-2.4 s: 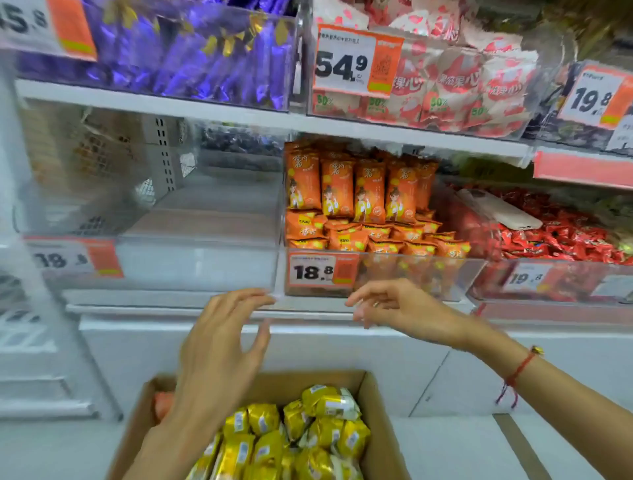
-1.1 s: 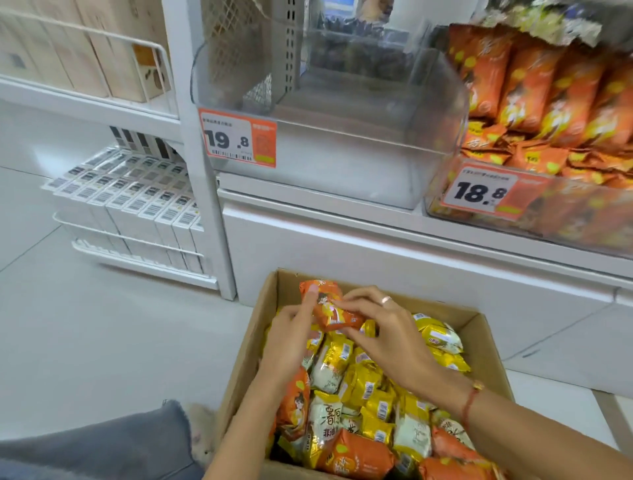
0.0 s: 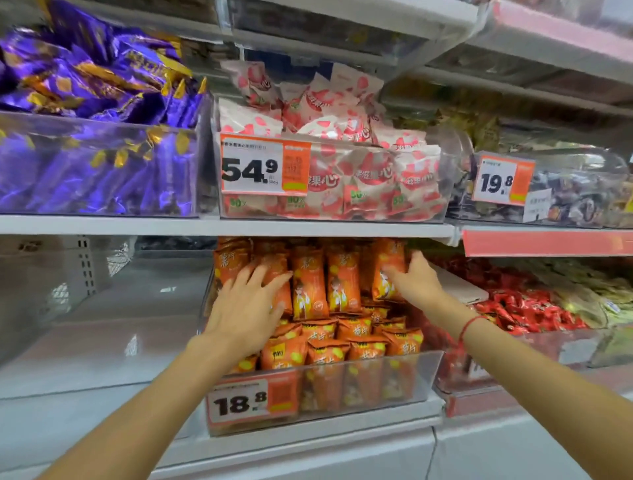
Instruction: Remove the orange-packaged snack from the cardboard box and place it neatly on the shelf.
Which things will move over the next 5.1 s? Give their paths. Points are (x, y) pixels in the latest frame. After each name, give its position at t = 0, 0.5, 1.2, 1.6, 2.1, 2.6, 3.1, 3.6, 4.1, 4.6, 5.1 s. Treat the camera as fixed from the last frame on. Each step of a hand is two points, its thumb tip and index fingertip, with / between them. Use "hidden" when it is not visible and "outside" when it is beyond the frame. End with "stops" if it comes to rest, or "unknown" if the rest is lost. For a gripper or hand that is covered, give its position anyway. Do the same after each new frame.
orange snack packet: (389, 269) (374, 280) (382, 266) (385, 264) (379, 281) stops
orange snack packet: hidden hidden hidden hidden hidden hidden outside outside outside outside (258, 475)
left hand: (285, 296)/(290, 261) (280, 304)/(289, 273) (297, 300)/(304, 262) (296, 298)/(302, 261) outside/(219, 448) outside outside outside outside outside (120, 466)/(179, 454)
right hand: (382, 262)/(401, 255) (365, 286)/(387, 267) (335, 289)/(336, 256) (335, 284)/(341, 248) outside outside outside outside outside outside outside/(258, 448)

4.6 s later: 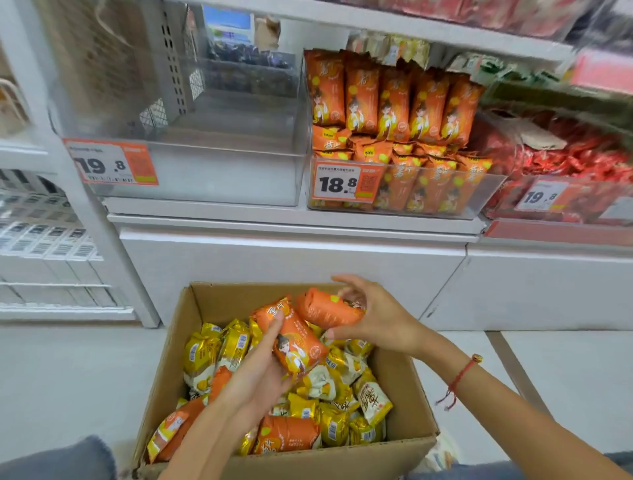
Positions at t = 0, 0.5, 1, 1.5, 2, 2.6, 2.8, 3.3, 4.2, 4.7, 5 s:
orange snack packet: (292, 336) (300, 204) (339, 90) (330, 119) (331, 118) (336, 121) (337, 118) (332, 116) stops
orange snack packet: (329, 309) (375, 192) (402, 97) (371, 109) (369, 114) (364, 114) (365, 121) (370, 113) stops
orange snack packet: (176, 429) (176, 429) (176, 429) (176, 429) (176, 429) (176, 429) (176, 429) (176, 429) (172, 420) (194, 290) (248, 241)
orange snack packet: (221, 382) (221, 382) (221, 382) (221, 382) (221, 382) (221, 382) (221, 382) (221, 382) (205, 420) (260, 286) (320, 238)
left hand: (289, 313)/(305, 317) (292, 170)/(312, 187) (347, 57)/(331, 58) (342, 90)/(310, 73) (339, 127)/(335, 74) (338, 130)/(343, 80) (337, 126)/(346, 74) (207, 302)/(220, 282) (196, 420)/(176, 386) (200, 301)/(203, 289) unknown
right hand: (322, 335)/(325, 280) (352, 226)/(371, 185) (369, 101)/(398, 99) (359, 108)/(374, 103) (360, 128)/(367, 110) (356, 122)/(365, 81) (350, 131)/(367, 75) (332, 303)/(322, 302) (212, 433)/(221, 388) (258, 306)/(272, 268) (302, 251)/(306, 240)

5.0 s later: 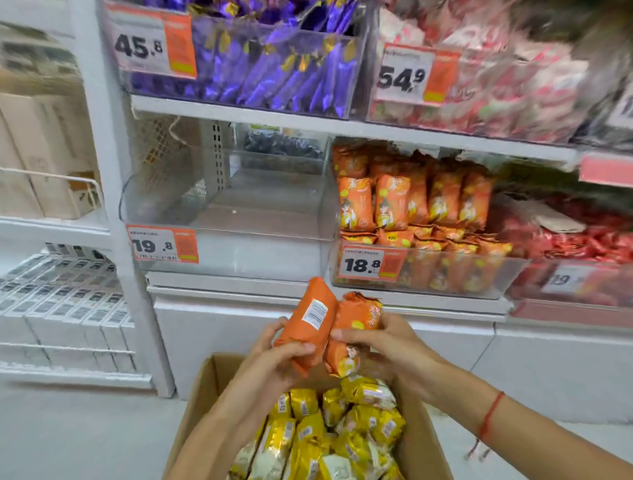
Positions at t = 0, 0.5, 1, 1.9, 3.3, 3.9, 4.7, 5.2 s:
orange snack packet: (283, 330) (381, 248) (364, 210) (495, 198) (459, 209) stops
orange snack packet: (353, 332) (442, 235) (427, 206) stops
orange snack packet: outside outside outside outside outside (300, 415) (504, 206) (491, 208)
right hand: (331, 337)/(334, 324) (419, 238)/(412, 229) (415, 203)/(440, 199) (488, 182)/(486, 190) (331, 466)/(326, 456) (293, 394)/(285, 399) (500, 200)/(506, 199) (492, 200)/(519, 178)

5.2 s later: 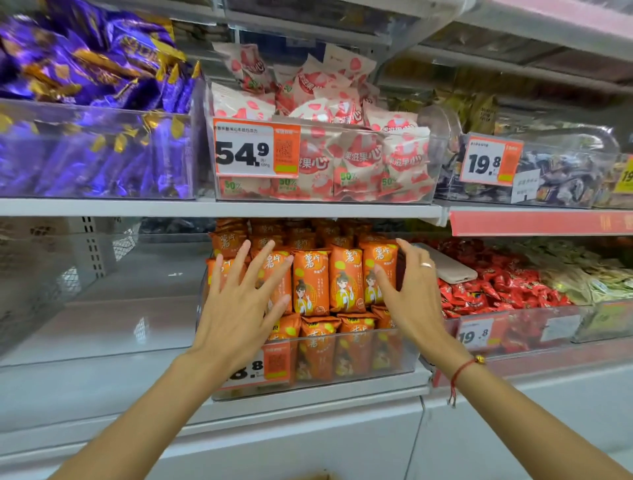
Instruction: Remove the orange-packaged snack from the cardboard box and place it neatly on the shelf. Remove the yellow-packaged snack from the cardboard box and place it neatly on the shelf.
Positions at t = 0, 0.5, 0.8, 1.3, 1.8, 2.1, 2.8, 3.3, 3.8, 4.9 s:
orange snack packet: (380, 271) (375, 266) (376, 263) (371, 281) hidden hidden hidden hidden hidden hidden
yellow and white snack packet: hidden hidden hidden hidden hidden hidden outside outside outside (17, 282)
left hand: (289, 294)/(289, 261) (305, 295)/(305, 261) (306, 295)/(308, 256) outside/(77, 463) outside outside outside outside outside outside
right hand: (376, 265)/(398, 237) (331, 287)/(338, 248) (327, 286)/(337, 249) (245, 467)/(233, 443) outside outside outside outside outside (19, 266)/(59, 272)

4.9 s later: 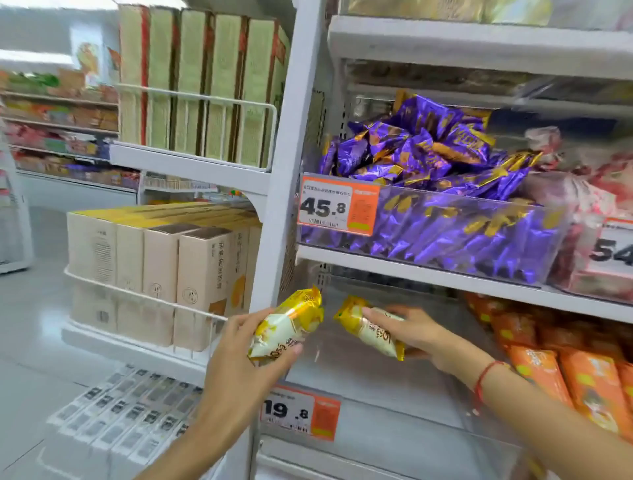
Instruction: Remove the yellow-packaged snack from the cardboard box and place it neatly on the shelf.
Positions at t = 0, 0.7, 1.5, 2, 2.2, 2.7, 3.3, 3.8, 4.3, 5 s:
yellow and white snack packet: (287, 325) (272, 321) (316, 318) (308, 321) (308, 324) (309, 322) stops
yellow and white snack packet: (371, 329) (315, 329) (314, 310) (314, 298) stops
left hand: (306, 349)/(284, 313) (290, 345)/(258, 321) (328, 331)/(300, 284) (279, 335)/(267, 288) (279, 335)/(266, 289) (279, 336)/(267, 289) (281, 346)/(272, 309) outside outside outside
right hand: (361, 311)/(368, 318) (300, 325)/(319, 306) (330, 353)/(320, 323) (296, 339)/(301, 336) (297, 338)/(307, 334) (298, 338)/(307, 333) (326, 347)/(319, 336) outside outside outside

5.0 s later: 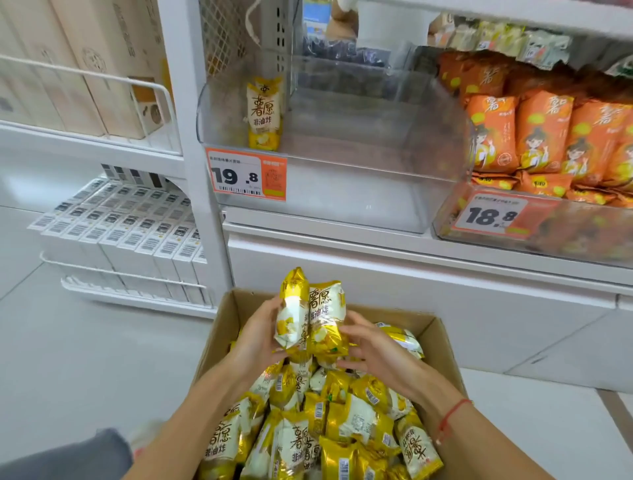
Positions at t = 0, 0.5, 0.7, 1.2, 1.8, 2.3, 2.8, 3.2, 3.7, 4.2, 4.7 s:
yellow and white snack packet: (293, 312) (233, 117) (201, 35) (180, 129) (200, 90) (266, 95) (245, 129) stops
yellow and white snack packet: (327, 319) (336, 187) (330, 101) (262, 127) (258, 116) (255, 107) stops
yellow and white snack packet: hidden hidden hidden hidden hidden hidden hidden hidden (256, 357) (273, 350) (295, 350)
yellow and white snack packet: (401, 339) (401, 339) (401, 339) (401, 339) (401, 339) (401, 339) (401, 339) (401, 339) (401, 339) (402, 339) (356, 334)
left hand: (289, 298)/(303, 294) (263, 147)/(225, 129) (220, 83)/(194, 42) (182, 141)/(183, 109) (196, 81)/(196, 38) (229, 112)/(171, 30) (235, 144)/(181, 46) (236, 146)/(186, 45) (282, 227)/(286, 218) (280, 365)/(263, 333) (295, 350)/(277, 329)
right hand: (336, 325)/(326, 312) (329, 194)/(323, 181) (324, 105)/(326, 97) (250, 134)/(263, 121) (229, 111)/(222, 85) (264, 100)/(272, 92) (245, 140)/(255, 105) (244, 140)/(253, 105) (335, 295)/(326, 284) (381, 373)/(369, 333) (354, 332)/(346, 306)

